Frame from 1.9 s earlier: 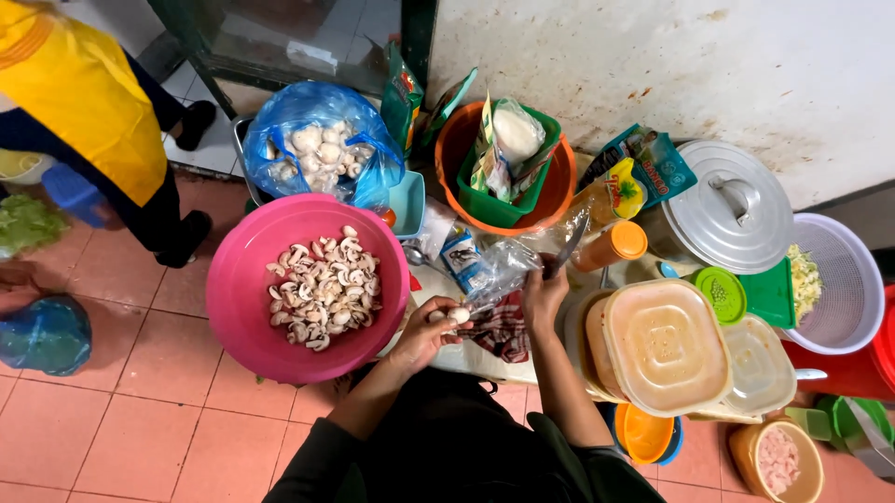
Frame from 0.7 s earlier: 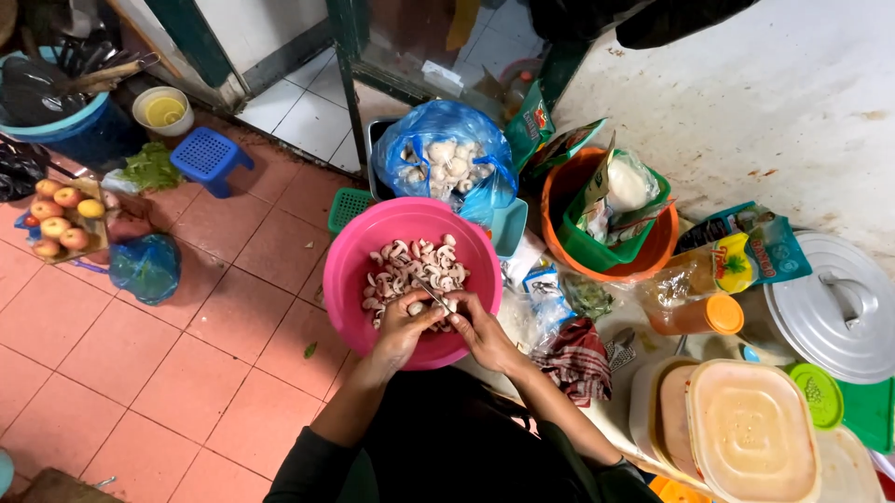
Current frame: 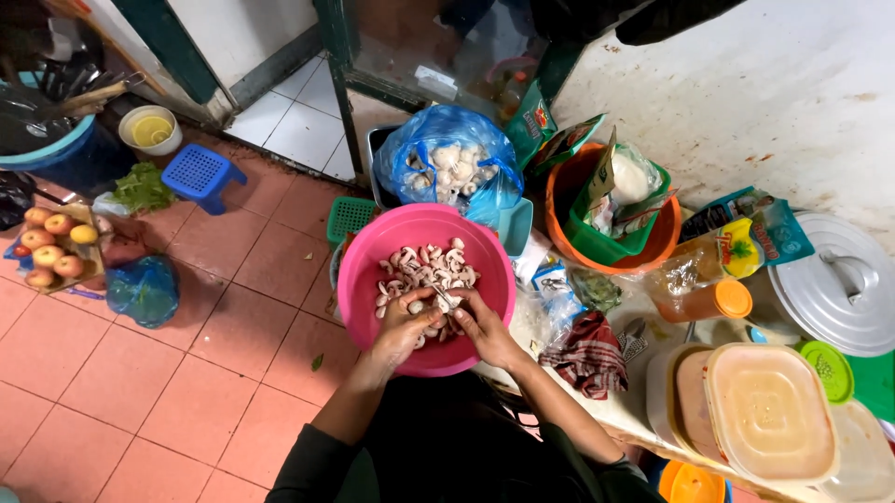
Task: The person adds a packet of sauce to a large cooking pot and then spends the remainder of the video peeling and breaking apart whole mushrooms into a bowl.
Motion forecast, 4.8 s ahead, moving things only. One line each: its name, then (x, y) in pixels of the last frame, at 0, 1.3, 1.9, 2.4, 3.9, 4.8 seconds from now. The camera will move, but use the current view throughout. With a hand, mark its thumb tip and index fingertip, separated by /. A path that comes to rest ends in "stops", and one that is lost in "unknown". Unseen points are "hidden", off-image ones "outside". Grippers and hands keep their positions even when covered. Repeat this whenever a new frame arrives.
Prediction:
kitchen knife: (443, 296) (427, 289) (432, 282) (422, 300) (449, 169) (649, 252)
clear bag of whole mushrooms: hidden hidden hidden hidden (456, 173) (574, 303)
left hand: (441, 312)/(439, 295) (422, 303)/(426, 282) (418, 307)/(424, 284) (421, 307)/(426, 286) (418, 216)/(415, 196) (553, 321)/(572, 277)
right hand: (455, 314)/(449, 297) (439, 320)/(435, 287) (443, 308)/(434, 290) (432, 318)/(428, 293) (457, 193)/(466, 190) (601, 277)/(602, 272)

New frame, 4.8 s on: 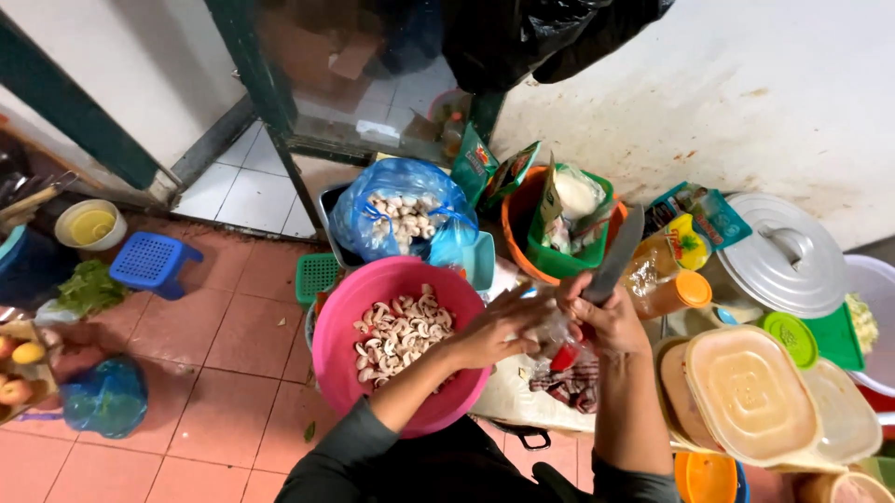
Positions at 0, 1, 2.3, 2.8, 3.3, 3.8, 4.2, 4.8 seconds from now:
kitchen knife: (611, 268) (620, 404) (557, 332) (576, 324) (583, 319) (494, 349) (437, 343) (412, 348)
clear bag of whole mushrooms: (554, 328) (547, 356) (535, 359) (542, 359) (550, 365) stops
white mushroom: hidden hidden hidden hidden (550, 330) (478, 337) (436, 343) (414, 348)
left hand: (538, 348)/(547, 301) (556, 346)/(550, 340) (532, 361)/(539, 347) (541, 381)/(539, 359) (553, 331)/(555, 320) (486, 351)/(481, 334) (433, 359)/(429, 340) (412, 359)/(410, 341)
right hand: (573, 301)/(573, 295) (607, 377)/(609, 359) (549, 358)/(562, 340) (565, 339)/(567, 331) (581, 335)/(575, 325) (517, 367)/(497, 335) (455, 361)/(441, 340) (431, 361)/(422, 335)

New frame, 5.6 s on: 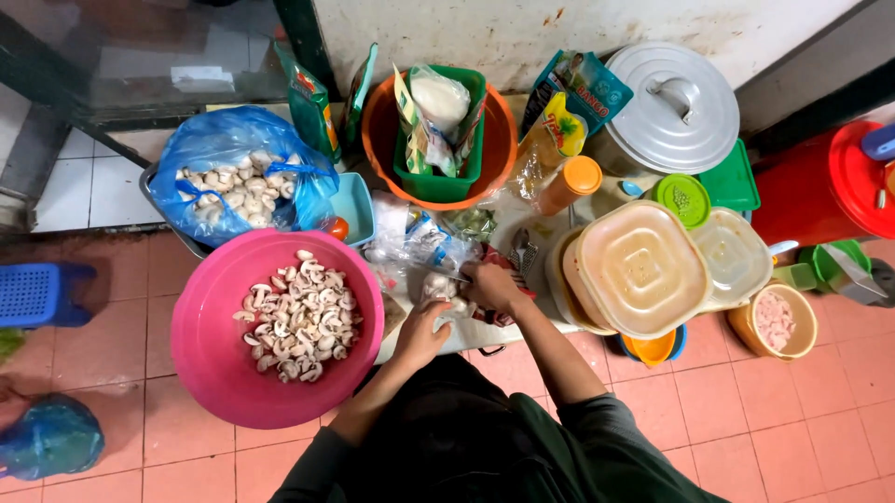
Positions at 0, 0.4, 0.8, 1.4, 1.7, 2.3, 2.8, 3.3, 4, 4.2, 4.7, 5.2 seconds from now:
kitchen knife: (459, 272) (480, 237) (474, 246) (334, 306) (312, 318) (303, 317) (303, 327) (469, 253) (473, 254) (477, 252) (365, 287) (329, 309)
white mushroom: hidden hidden (442, 285) (344, 295) (325, 310) (313, 314) (310, 325) hidden hidden hidden hidden hidden
white mushroom: hidden hidden hidden hidden hidden hidden hidden hidden hidden hidden (362, 286) (331, 309)
left hand: (447, 322)/(448, 302) (459, 296)/(454, 280) (445, 300)/(443, 285) (350, 306)/(340, 290) (324, 320)/(315, 304) (314, 323)/(307, 306) (310, 326)/(303, 309) (424, 312)/(419, 288) (447, 312)/(445, 284) (443, 311)/(437, 285) (375, 292)/(363, 271) (334, 321)/(329, 304)
right hand: (464, 290)/(465, 277) (468, 269)/(470, 263) (466, 272)/(471, 255) (363, 319)/(341, 286) (331, 327)/(315, 308) (318, 327)/(305, 307) (317, 333)/(301, 312) (465, 267)/(464, 260) (468, 280)/(472, 267) (470, 266)/(475, 259) (390, 299)/(375, 269) (345, 318)/(329, 299)

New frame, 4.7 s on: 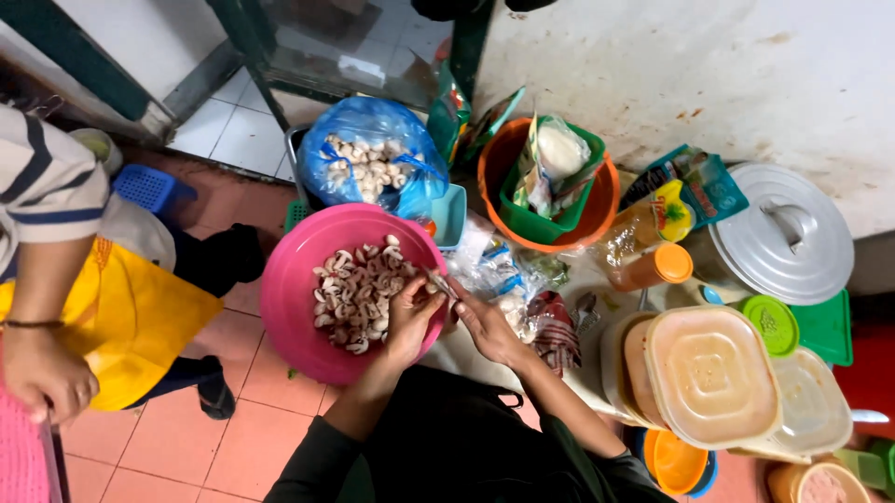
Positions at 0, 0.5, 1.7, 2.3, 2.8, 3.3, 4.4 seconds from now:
kitchen knife: (442, 285) (401, 293) (384, 300) (512, 305) (535, 307) (416, 291) (379, 294)
white mushroom: (434, 285) (400, 294) (375, 300) hidden hidden hidden hidden
white mushroom: hidden hidden hidden hidden (515, 311) (417, 288) (385, 297)
left hand: (443, 294)/(439, 272) (399, 305)/(400, 289) (380, 315)/(366, 278) (489, 330)/(494, 309) (511, 318)/(507, 300) (415, 298)/(416, 280) (380, 304)/(379, 288)
right hand: (460, 304)/(455, 273) (413, 305)/(403, 284) (396, 312)/(390, 286) (508, 328)/(516, 319) (527, 322)/(527, 303) (437, 309)/(431, 275) (397, 309)/(386, 290)

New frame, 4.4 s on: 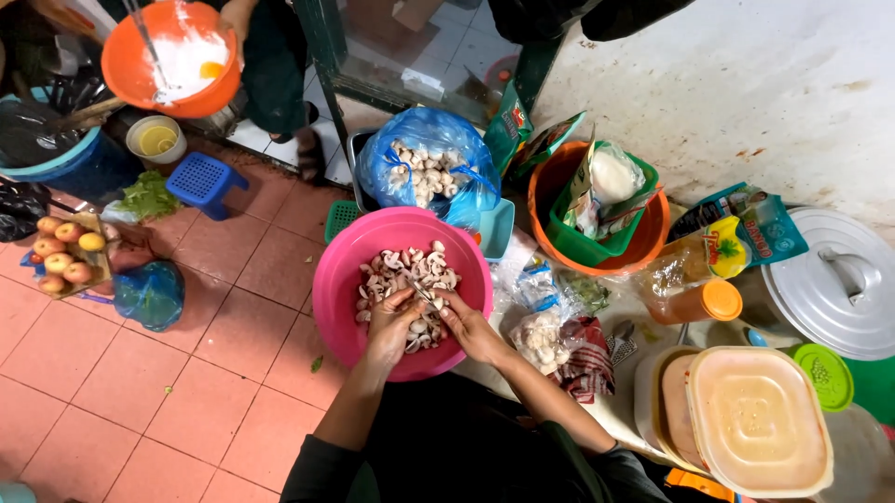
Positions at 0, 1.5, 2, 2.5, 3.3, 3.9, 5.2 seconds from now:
kitchen knife: (425, 293) (563, 327) (549, 307) (571, 307) (446, 298) (433, 299) (488, 303)
white mushroom: hidden hidden hidden (553, 315) (440, 302) (431, 303) hidden
left hand: (422, 304)/(421, 288) (460, 294)/(465, 282) (524, 318)/(525, 313) (549, 325)/(548, 303) (437, 311)/(437, 290) (426, 310)/(427, 291) (431, 302)/(416, 278)
right hand: (441, 309)/(432, 290) (555, 341)/(557, 335) (546, 334)/(555, 325) (550, 332)/(561, 299) (458, 309)/(449, 291) (443, 310)/(433, 295) (481, 319)/(481, 306)

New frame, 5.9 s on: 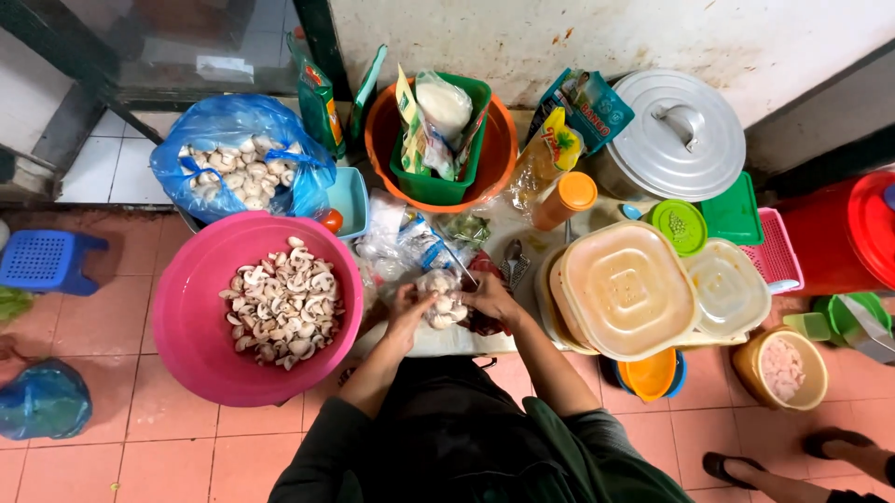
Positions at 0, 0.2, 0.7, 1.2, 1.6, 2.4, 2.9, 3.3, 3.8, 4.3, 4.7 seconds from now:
kitchen knife: (459, 264) (464, 265) (472, 263) (476, 265) (477, 251) (310, 288) (282, 312) (281, 311) (287, 313) (390, 282) (449, 268)
clear bag of whole mushrooms: (441, 298) (441, 293) (437, 289) (436, 282) (432, 287) (432, 287) (432, 287) (432, 287) (432, 287) (421, 277) (426, 282)
white mushroom: hidden hidden hidden hidden (446, 271) (318, 291) (293, 305) (287, 308) (297, 309) hidden hidden
left hand: (435, 298)/(422, 285) (435, 290)/(419, 279) (423, 288)/(409, 266) (416, 281)/(404, 257) (441, 288)/(437, 263) (322, 302)/(322, 281) (292, 311)/(285, 292) (284, 316)/(276, 297) (281, 319)/(279, 300) (314, 312)/(294, 290) (422, 309)/(419, 282)
right hand: (450, 296)/(452, 285) (451, 290)/(451, 274) (464, 280)/(459, 279) (458, 276)/(461, 268) (456, 277)/(454, 266) (326, 298)/(317, 281) (301, 320)/(283, 300) (299, 318)/(285, 294) (298, 319)/(281, 304) (399, 290)/(397, 281) (438, 282)/(449, 276)

